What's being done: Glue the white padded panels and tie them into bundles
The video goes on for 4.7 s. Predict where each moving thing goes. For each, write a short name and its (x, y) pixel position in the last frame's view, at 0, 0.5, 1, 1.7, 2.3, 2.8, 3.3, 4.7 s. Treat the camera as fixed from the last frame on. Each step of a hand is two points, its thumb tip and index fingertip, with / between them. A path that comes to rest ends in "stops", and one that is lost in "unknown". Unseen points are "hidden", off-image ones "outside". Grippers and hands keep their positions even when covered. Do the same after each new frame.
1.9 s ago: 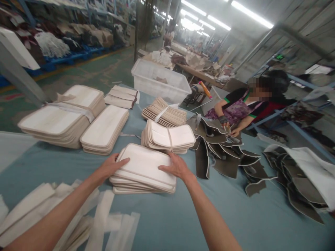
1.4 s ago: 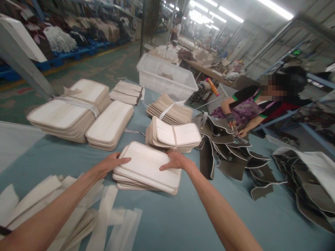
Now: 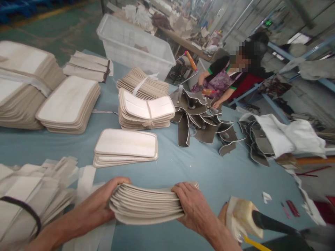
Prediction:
thick stack of white padded panels: (149, 204) (152, 202) (157, 203) (158, 200) (153, 198) (156, 200) (162, 201) (164, 199)
left hand: (124, 202)/(129, 182) (125, 211)/(130, 173) (148, 218)/(153, 186) (142, 199)/(153, 183) (120, 189)/(122, 167) (125, 182)/(132, 168) (128, 179)/(135, 168) (124, 184)/(130, 174)
right hand: (176, 209)/(170, 193) (159, 216)/(159, 187) (163, 217)/(164, 186) (177, 208)/(172, 190) (156, 207)/(154, 184) (173, 210)/(170, 188) (182, 212)/(192, 188) (194, 215)/(194, 191)

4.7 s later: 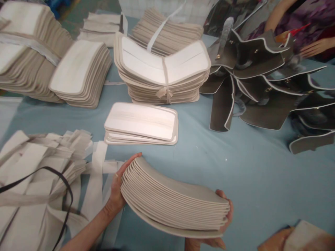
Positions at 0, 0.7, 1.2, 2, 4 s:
thick stack of white padded panels: (173, 204) (170, 205) (172, 200) (171, 205) outside
left hand: (119, 171)/(135, 158) (118, 176)/(134, 159) (128, 169)/(137, 156) (125, 198)/(133, 163) unknown
right hand: (224, 248)/(226, 200) (232, 241)/(225, 201) (233, 237)/(223, 197) (228, 242)/(218, 196) unknown

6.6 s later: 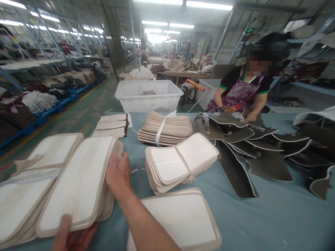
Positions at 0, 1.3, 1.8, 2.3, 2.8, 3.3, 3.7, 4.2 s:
thick stack of white padded panels: (80, 183) (86, 174) (84, 170) stops
thin stack of white padded panels: (178, 220) (178, 220) (178, 220) (173, 229) (173, 243) outside outside outside
left hand: (79, 208)/(78, 209) (76, 211)/(90, 203) unknown

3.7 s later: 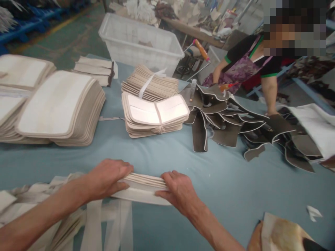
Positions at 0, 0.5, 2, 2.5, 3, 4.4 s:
thin stack of white padded panels: (143, 188) (150, 172) (149, 173) (151, 177) (149, 162) (30, 130)
left hand: (126, 183)/(127, 180) (133, 175)/(132, 168) (102, 162)/(117, 161) unknown
right hand: (158, 194)/(165, 184) (164, 184)/(169, 172) (188, 181)/(177, 167) (185, 180)/(173, 169) (188, 159)/(177, 159) (24, 44)/(49, 33)

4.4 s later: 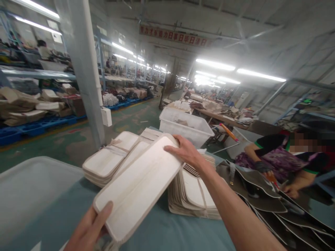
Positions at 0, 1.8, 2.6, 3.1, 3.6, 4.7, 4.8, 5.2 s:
thin stack of white padded panels: (139, 187) (128, 168) (131, 164) (134, 161) (136, 160) (134, 169) stops
left hand: (109, 199)/(114, 194) (121, 182)/(118, 186) (124, 181)/(126, 180) (124, 177)/(127, 176) (125, 178)/(128, 177) (106, 153)/(109, 151) (110, 152)/(115, 149) (115, 146)/(116, 147)
right hand: (165, 147)/(169, 139) (145, 142)/(149, 141) (146, 141)/(154, 141) unknown

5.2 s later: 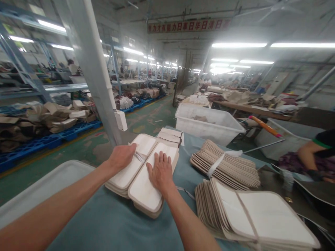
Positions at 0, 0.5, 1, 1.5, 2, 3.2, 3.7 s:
pale fabric tie strip: (139, 156) (151, 150) (157, 157) (160, 154) (173, 154) (176, 165) (177, 167)
left hand: (132, 151)/(134, 151) (155, 145)/(147, 149) (163, 154)/(158, 159) (158, 144)/(160, 154) (170, 165)/(171, 158) (169, 167)/(172, 160) (171, 167)/(174, 162)
right hand: (149, 164)/(157, 154) (149, 163)/(157, 153) (150, 163)/(155, 158) (158, 159)/(159, 152) unknown

